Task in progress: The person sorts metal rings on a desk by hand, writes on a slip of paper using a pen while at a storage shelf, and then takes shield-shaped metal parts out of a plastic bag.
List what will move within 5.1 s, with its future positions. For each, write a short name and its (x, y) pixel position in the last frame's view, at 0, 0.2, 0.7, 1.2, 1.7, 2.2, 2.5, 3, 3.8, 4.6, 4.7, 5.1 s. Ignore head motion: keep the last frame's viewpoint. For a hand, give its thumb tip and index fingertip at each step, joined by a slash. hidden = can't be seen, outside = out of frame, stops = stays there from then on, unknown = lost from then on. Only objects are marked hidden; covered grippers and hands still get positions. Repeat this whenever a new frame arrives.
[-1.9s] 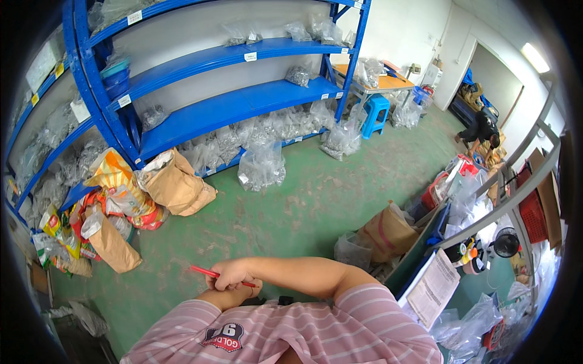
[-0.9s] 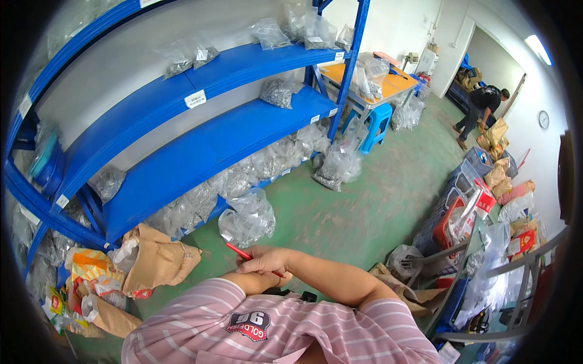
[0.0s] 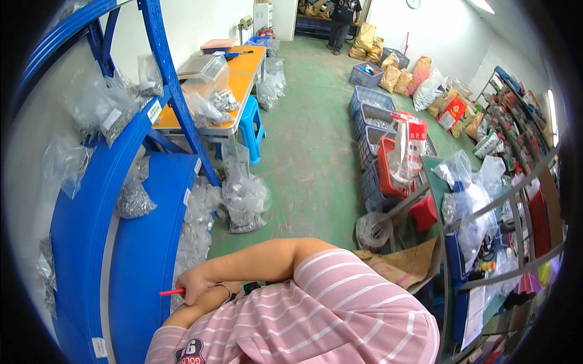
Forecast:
red pencil: (182, 290) (189, 218) (123, 80) (123, 116) (126, 85) (159, 101) (179, 109) (153, 128) (104, 151) (98, 162) (97, 151) (104, 145)
white paper slip marked 346: (112, 119) (112, 119) (112, 119) (112, 119) (112, 119) (119, 122) (116, 122) (88, 185) (103, 193) stops
large clear bag of metal rings: (105, 111) (105, 111) (105, 111) (104, 119) (102, 110) (120, 129) (115, 132) (103, 115) stops
left hand: (239, 286)/(235, 287) (214, 249)/(215, 251) (107, 191)/(110, 193) (94, 101)/(104, 117) (92, 106)/(91, 115) (119, 121)/(114, 122) (111, 118)/(109, 118) (83, 177)/(82, 176) (99, 190)/(97, 185) stops
right hand: (189, 305)/(188, 299) (173, 222)/(165, 209) (114, 84)/(116, 97) (121, 111)/(114, 110) (123, 84)/(124, 75) (150, 96)/(156, 91) (168, 107)/(176, 103) (137, 140)/(138, 142) (93, 168)/(98, 165) (97, 176)/(95, 169) (91, 155)/(96, 162) (94, 161)/(98, 160)

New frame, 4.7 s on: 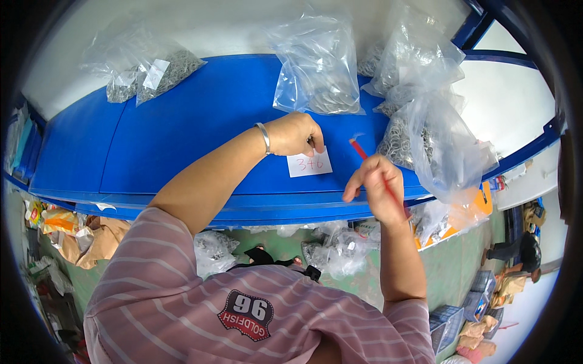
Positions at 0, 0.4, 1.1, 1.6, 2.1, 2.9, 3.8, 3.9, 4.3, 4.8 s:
red pencil: (380, 178) (382, 156) (367, 158) (369, 159) (370, 159) (370, 158) (419, 302) (418, 312) (415, 333) (392, 339)
white paper slip marked 346: (310, 162) (310, 165) (307, 165) (307, 165) (307, 165) (307, 164) (480, 157) (460, 146) (414, 125) (430, 131)
large clear bag of metal rings: (433, 143) (433, 143) (433, 143) (433, 143) (433, 143) (433, 143) (433, 143) (433, 143) (385, 118) (403, 130)
left hand: (311, 157)/(318, 151) (314, 160)/(317, 154) (312, 159)/(314, 155) (312, 159)/(313, 154) (312, 159)/(313, 155) (311, 157)/(313, 154) (453, 140)/(457, 141) (456, 152)/(456, 152) (410, 117)/(406, 111) (425, 113)/(424, 108)
right hand: (372, 178)/(358, 169) (352, 140)/(357, 148) (330, 149)/(343, 160) (331, 148)/(343, 159) (334, 148)/(346, 160) (335, 147)/(346, 158) (417, 279)/(411, 279) (420, 288)/(414, 288) (416, 311)/(413, 312) (392, 317)/(393, 318)

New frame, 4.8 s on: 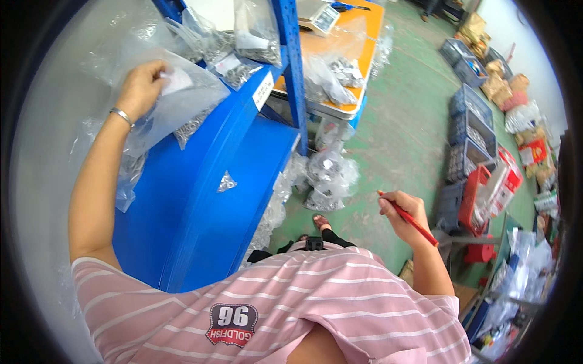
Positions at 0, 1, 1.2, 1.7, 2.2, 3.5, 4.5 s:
red pencil: (408, 218) (392, 353) outside outside outside outside hidden
white paper slip marked 346: (176, 81) (196, 249) (196, 249) hidden hidden hidden hidden
large clear bag of metal rings: (178, 102) (158, 92) (158, 92) (158, 92) hidden hidden hidden
left hand: (167, 75)/(166, 70) (333, 292)/(342, 268) (375, 284)/(378, 268) (395, 346)/(406, 340) (421, 354)/(424, 351) outside outside
right hand: (381, 203)/(384, 201) (390, 336)/(394, 335) (389, 359)/(392, 359) outside outside outside outside

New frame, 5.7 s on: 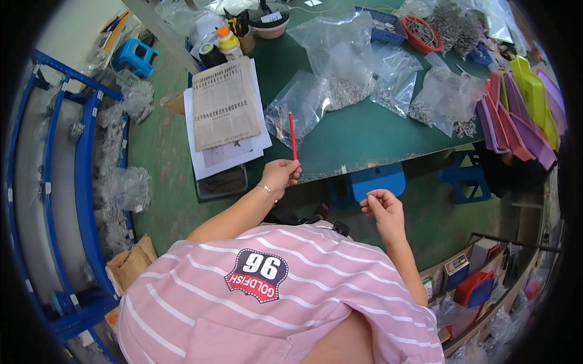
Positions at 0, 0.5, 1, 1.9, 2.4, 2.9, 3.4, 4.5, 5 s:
red pencil: (292, 136) (271, 137) (274, 141) stops
small clear zip bag with a few metal rings: (296, 109) (296, 109) (299, 107) (352, 115) (292, 122) (303, 126) (364, 138) (357, 141) (357, 141)
left hand: (297, 161)/(299, 166) (279, 154)/(280, 160) (286, 170)/(286, 173) (337, 131)/(341, 127) (293, 125)/(297, 119) (273, 123)/(275, 118) (320, 121)/(323, 119) (306, 155)/(295, 149) (268, 239)/(260, 238)
right hand: (368, 197)/(366, 196) (369, 178)/(367, 178) (312, 105)/(315, 110) (394, 100)/(400, 82) (348, 89)/(348, 81) (366, 82)/(363, 94) (393, 136)/(391, 134) (429, 83)/(431, 77) unknown

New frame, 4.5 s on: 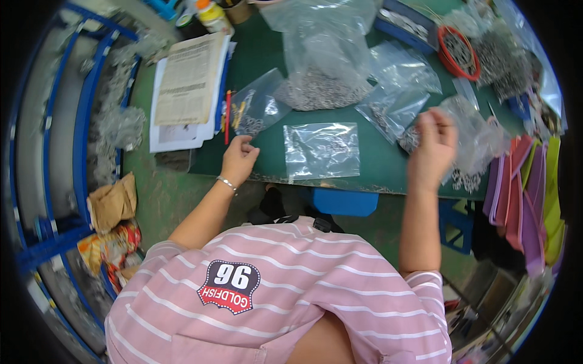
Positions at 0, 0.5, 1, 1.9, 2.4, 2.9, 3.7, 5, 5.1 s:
large plastic bag of shield-shaped metal parts: hidden hidden hidden (72, 62) (72, 62) (159, 86) (150, 81) (140, 196) (142, 204)
left hand: (256, 152)/(249, 141) (209, 217)/(204, 213) (206, 240)/(209, 241) (209, 235)/(212, 237) (183, 214)/(184, 212) (219, 245)/(222, 245) (214, 253)/(216, 252) (101, 230)/(99, 224) (118, 233)/(117, 229)

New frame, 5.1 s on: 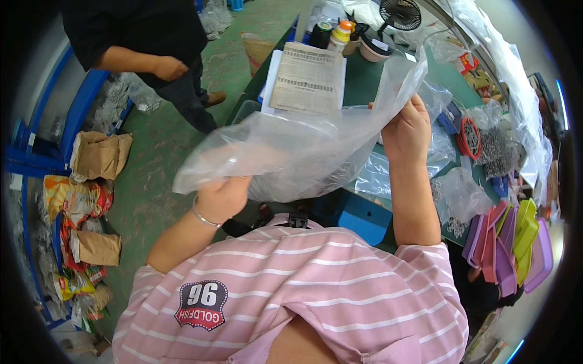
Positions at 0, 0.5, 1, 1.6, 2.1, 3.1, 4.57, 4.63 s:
large plastic bag of shield-shaped metal parts: (301, 147) (390, 157) (398, 173) (394, 169) (375, 174) (386, 173) hidden hidden
left hand: (253, 163)/(256, 157) (345, 182)/(346, 178) (374, 185)/(367, 173) (364, 148)/(354, 157) (369, 169)/(358, 173) (363, 163)/(351, 167) unknown
right hand: (403, 90)/(393, 82) (424, 141)/(424, 135) (396, 205)/(391, 196) (407, 224)/(412, 217) (350, 191)/(347, 187) (390, 182)/(381, 173) (395, 160)/(387, 157) (395, 161)/(389, 157)

